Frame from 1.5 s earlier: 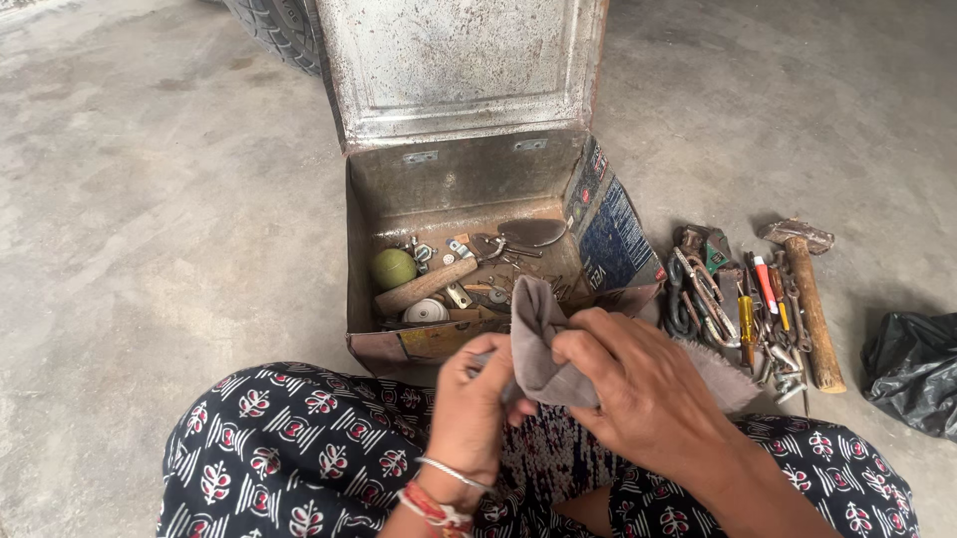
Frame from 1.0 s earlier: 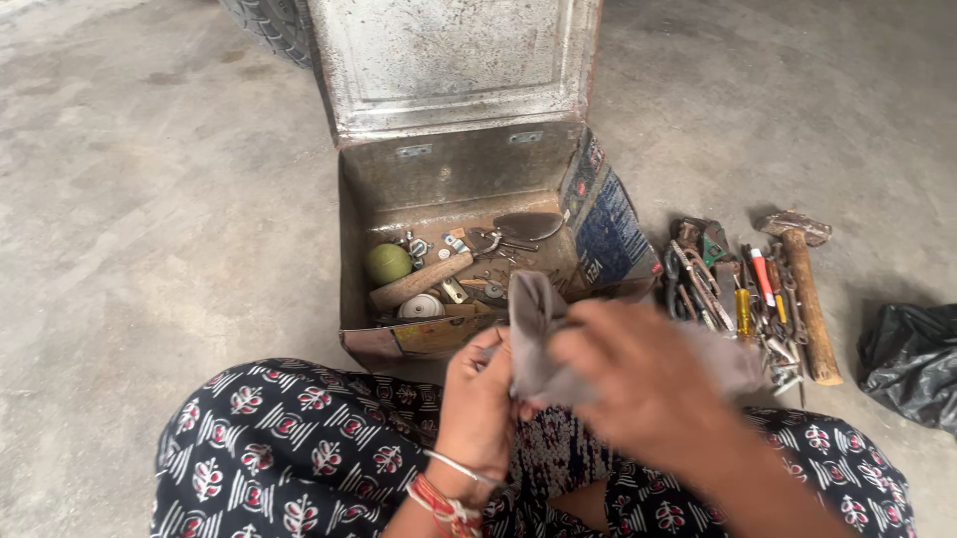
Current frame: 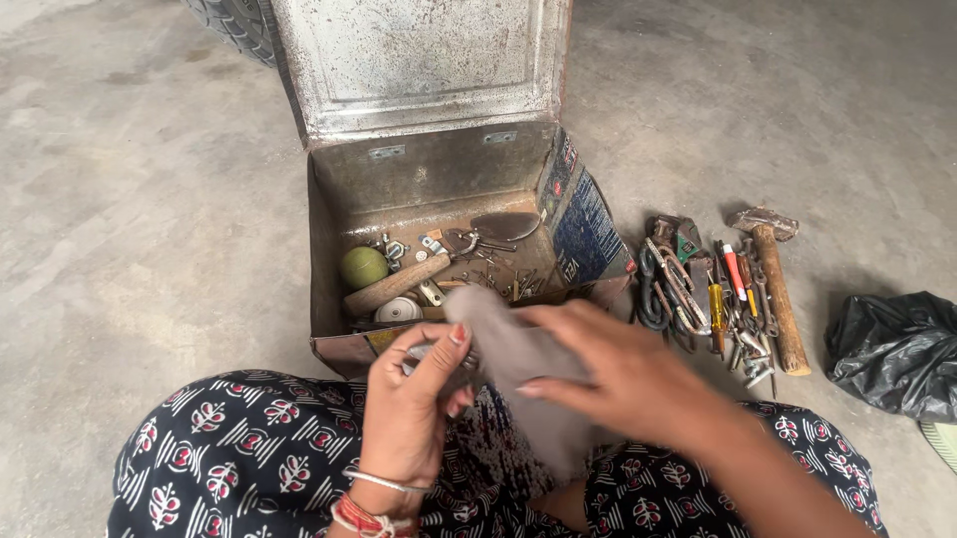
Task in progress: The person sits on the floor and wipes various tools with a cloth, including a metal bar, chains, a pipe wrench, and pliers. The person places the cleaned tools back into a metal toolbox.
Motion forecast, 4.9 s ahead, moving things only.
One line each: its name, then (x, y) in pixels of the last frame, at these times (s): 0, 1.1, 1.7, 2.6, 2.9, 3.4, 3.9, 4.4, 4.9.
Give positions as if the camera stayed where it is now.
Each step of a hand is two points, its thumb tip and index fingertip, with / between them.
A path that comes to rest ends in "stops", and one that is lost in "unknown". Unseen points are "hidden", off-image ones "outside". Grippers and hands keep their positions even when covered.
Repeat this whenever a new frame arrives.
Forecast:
grey cloth: (531, 374) (509, 366) (526, 439) (510, 341) (639, 316) (434, 397) (488, 384) (501, 340) (505, 353)
steel adjustable wrench: (456, 360) hidden (628, 352) (679, 333) (515, 348) (634, 337) (668, 368) (455, 356) (496, 361)
left hand: (456, 335)/(464, 341) (445, 330)/(493, 322) (420, 337)/(510, 319) (430, 337)/(476, 326) (411, 323)/(484, 310) (389, 337)/(469, 301) (434, 327)/(488, 324) (417, 309)/(484, 296) (466, 316)/(492, 333)
right hand: (526, 395)/(521, 317) (534, 401)/(529, 317) (434, 316)/(466, 338) (468, 425)/(445, 346) (621, 362)/(583, 318) (464, 436)/(439, 342) (466, 324)/(462, 273) (531, 398)/(515, 329) (511, 412)/(516, 336)

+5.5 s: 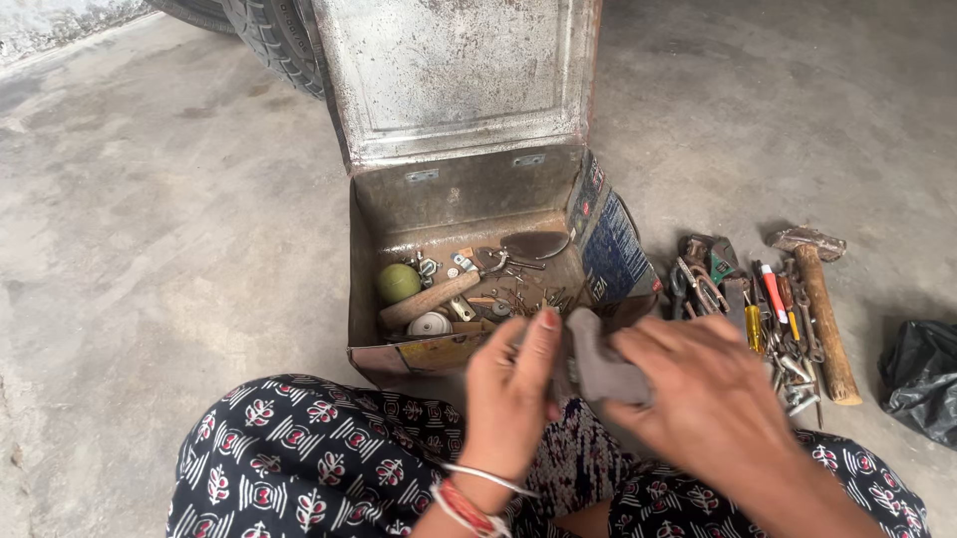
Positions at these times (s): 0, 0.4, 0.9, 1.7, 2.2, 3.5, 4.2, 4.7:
grey cloth: (601, 363) (592, 359) (601, 361) (495, 369) (749, 333) (775, 489) (714, 421) (714, 421)
steel adjustable wrench: (559, 366) (565, 367) (572, 368) (645, 339) (594, 338) (672, 339) (700, 320) (508, 237)
left hand: (550, 318)/(561, 354) (560, 318)/(580, 345) (566, 317)/(578, 353) (526, 370)/(539, 370) (501, 332)/(523, 342) (562, 325)/(576, 349) (584, 301)/(598, 308) (448, 235)/(447, 226)
right hand: (618, 411)/(626, 349) (626, 403)/(633, 346) (632, 406)/(635, 353) (486, 350)/(508, 323) (746, 280)/(773, 282) outside/(803, 441) (822, 302)/(807, 292) (565, 233)/(557, 217)

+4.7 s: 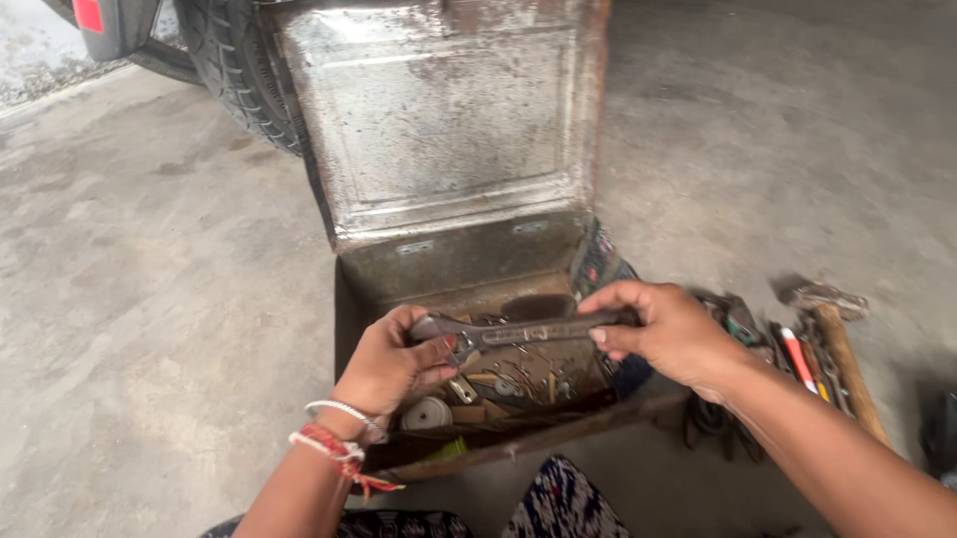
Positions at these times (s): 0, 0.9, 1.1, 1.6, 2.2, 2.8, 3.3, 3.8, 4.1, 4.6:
steel adjustable wrench: (520, 330) (534, 386) (534, 390) (527, 386) stops
rusty bent rod hook: hidden hidden hidden hidden (802, 368) (758, 358) (765, 372) (763, 371) (752, 385) (749, 395)
left hand: (450, 340)/(449, 324) (465, 389)/(475, 372) (456, 389)/(480, 360) (455, 398)/(462, 385) (729, 385)/(734, 369) (744, 397)/(694, 365) (721, 381)/(706, 365) (719, 374)/(680, 341) (718, 382)/(676, 362) (711, 399)/(688, 375)
right hand: (592, 337)/(581, 313) (578, 365)/(570, 360) (579, 378)/(561, 374) (538, 357)/(529, 354) (832, 317)/(818, 310) (731, 387)/(751, 377) (746, 373)/(750, 373) (763, 358)/(760, 349) (741, 384)/(754, 369) (748, 389)/(750, 367)

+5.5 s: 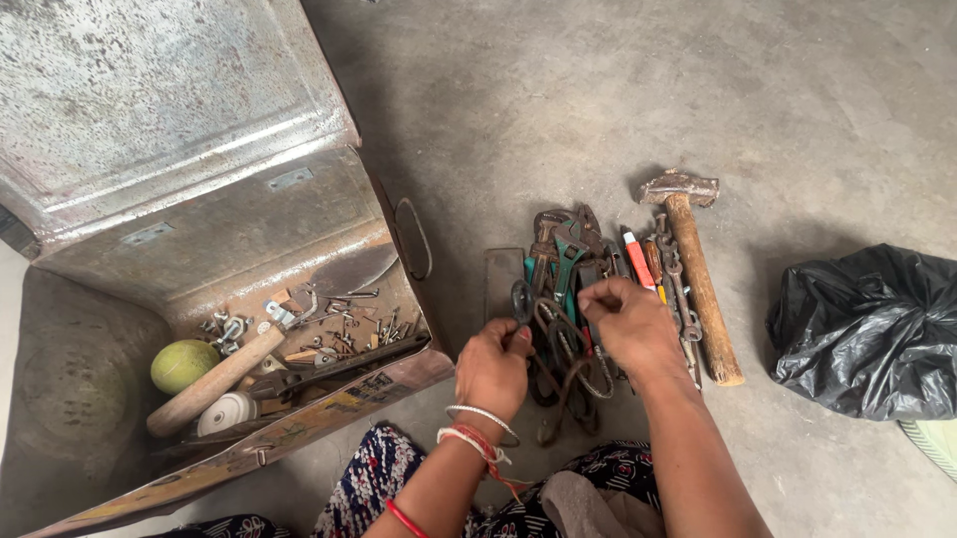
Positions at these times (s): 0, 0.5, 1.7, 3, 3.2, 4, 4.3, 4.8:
dark metal hook: (529, 341) (555, 293) (355, 373) hidden hidden hidden hidden hidden
rusty bent rod hook: (571, 351) (571, 351) hidden (589, 333) (585, 318) (338, 370) (351, 388) (352, 388)
left hand: (526, 331)/(518, 328) (550, 299)/(544, 286) (361, 392)/(381, 380) (555, 366)/(545, 334) (565, 361)/(535, 302) (300, 403)/(318, 388) (299, 414)/(331, 395) (311, 404)/(322, 394)
right hand: (587, 307)/(589, 300) (571, 280)/(557, 256) (380, 351)/(359, 353) (610, 329)/(617, 330) (623, 312)/(625, 308) (379, 347)/(378, 359) (385, 363)/(384, 366) (341, 364)/(339, 357)

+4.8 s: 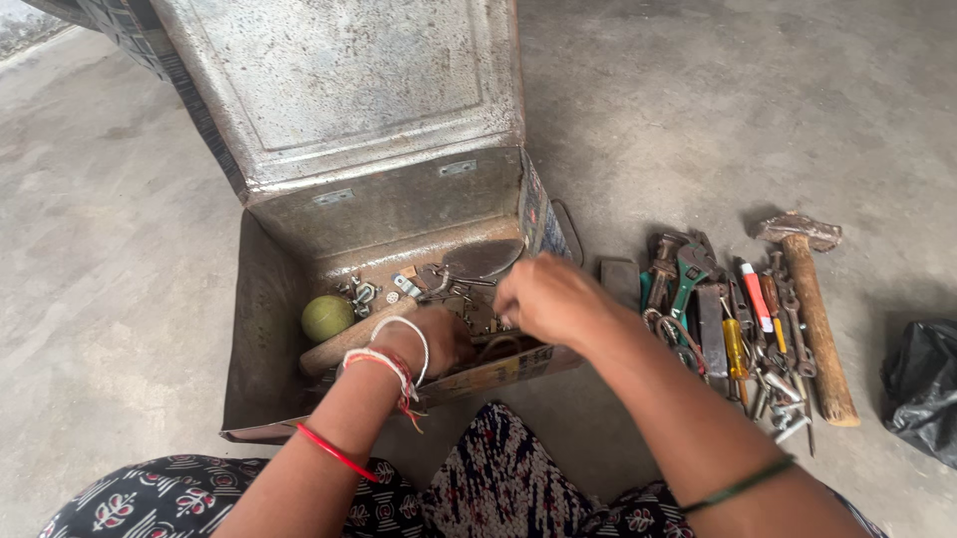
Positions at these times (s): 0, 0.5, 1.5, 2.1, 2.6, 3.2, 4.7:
dark metal S-hook: hidden (711, 379) (701, 354) (722, 297) (487, 311) (507, 352) hidden
whitish rebar S-hook: (671, 339) (671, 339) (671, 339) (671, 339) (671, 339) (671, 339) (727, 287)
long rusty looped hook: hidden (681, 414) (681, 414) (681, 414) (681, 414) (681, 414) (711, 335)
left hand: (468, 353)/(470, 349) (672, 275)/(679, 264) (680, 351)/(664, 339) (667, 320)/(677, 295) (450, 335)/(467, 314) (484, 328)/(484, 313) (686, 359)/(653, 324)
right hand: (507, 320)/(501, 315) (710, 280)/(701, 268) (714, 328)/(710, 337) (732, 287)/(742, 231) (531, 306)/(522, 293) (570, 287)/(560, 275) (729, 351)/(724, 346)

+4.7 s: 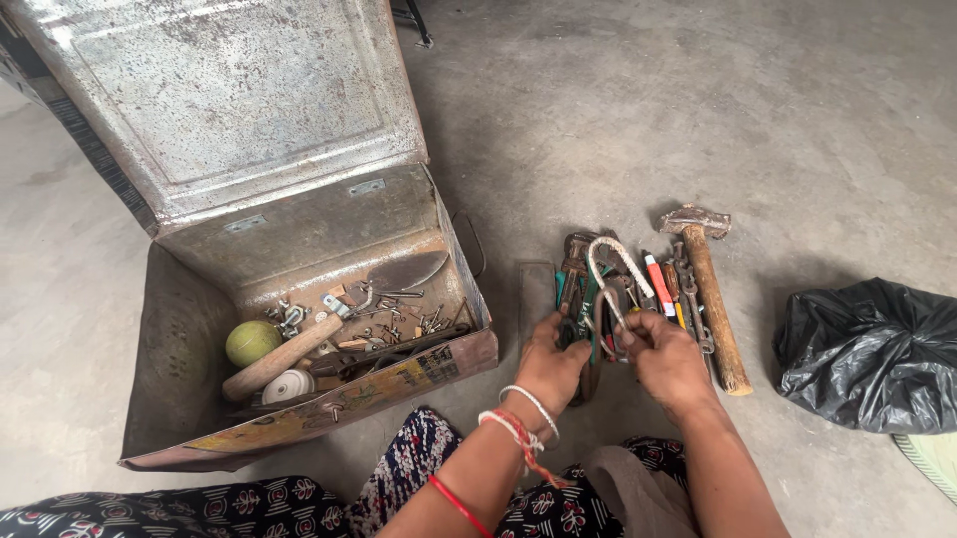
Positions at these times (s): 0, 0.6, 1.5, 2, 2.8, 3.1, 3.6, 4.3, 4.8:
whitish rebar S-hook: (616, 276) (682, 241) (484, 211) (296, 318) (354, 345) (382, 364) (386, 349) stops
long rusty looped hook: (606, 321) (631, 302) (469, 287) (306, 252) (326, 278) (338, 284) (368, 310) (375, 356) hidden
left hand: (583, 346)/(559, 317) (626, 329)/(606, 310) (453, 332)/(424, 276) (279, 307)/(280, 274) (305, 305)/(323, 296) (323, 307)/(342, 303) (355, 337)/(363, 337) (356, 383)/(362, 353) (387, 285)/(404, 244)
right hand: (621, 335)/(619, 331) (647, 300)/(641, 291) (510, 279)/(512, 275) (365, 296)/(364, 289) (389, 321)/(398, 320) (437, 345)/(435, 346) (351, 247)/(353, 254) (397, 349)/(397, 348) (441, 239)/(430, 232)

